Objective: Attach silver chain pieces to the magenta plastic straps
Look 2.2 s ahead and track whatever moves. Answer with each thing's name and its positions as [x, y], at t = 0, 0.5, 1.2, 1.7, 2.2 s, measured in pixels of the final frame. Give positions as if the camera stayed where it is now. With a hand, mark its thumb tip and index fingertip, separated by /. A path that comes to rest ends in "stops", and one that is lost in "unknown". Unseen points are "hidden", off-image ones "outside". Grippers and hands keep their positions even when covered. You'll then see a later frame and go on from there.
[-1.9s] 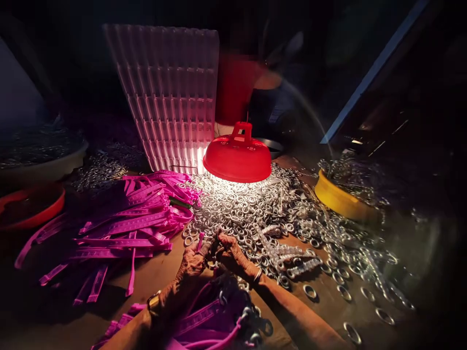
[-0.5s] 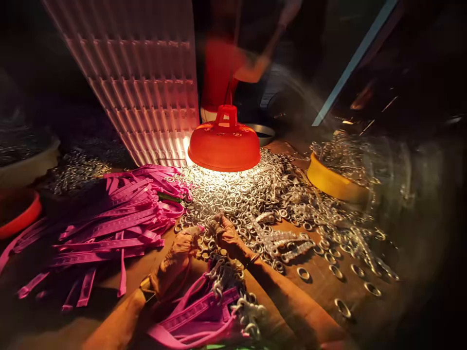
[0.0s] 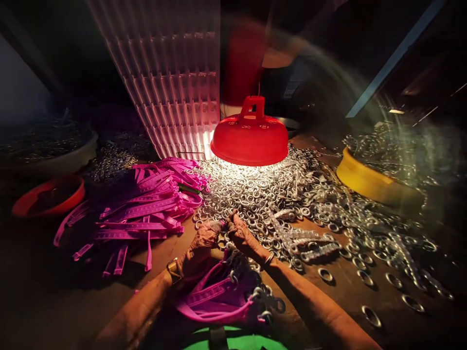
magenta plastic strap: hidden [197, 270] [220, 320] [224, 313] [219, 314]
silver chain piece: [227, 227] [228, 233] [235, 290] [233, 277] hidden
right hand: [228, 223]/[228, 225] [223, 243]/[223, 238] [228, 323]/[228, 298] [226, 310]/[231, 292] unknown

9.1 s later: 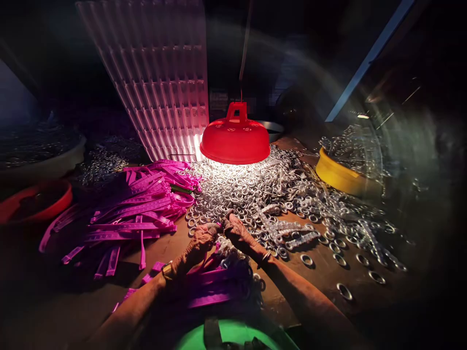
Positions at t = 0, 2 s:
magenta plastic strap: [216, 227] [226, 283]
left hand: [220, 230]/[215, 237] [228, 287]/[230, 307]

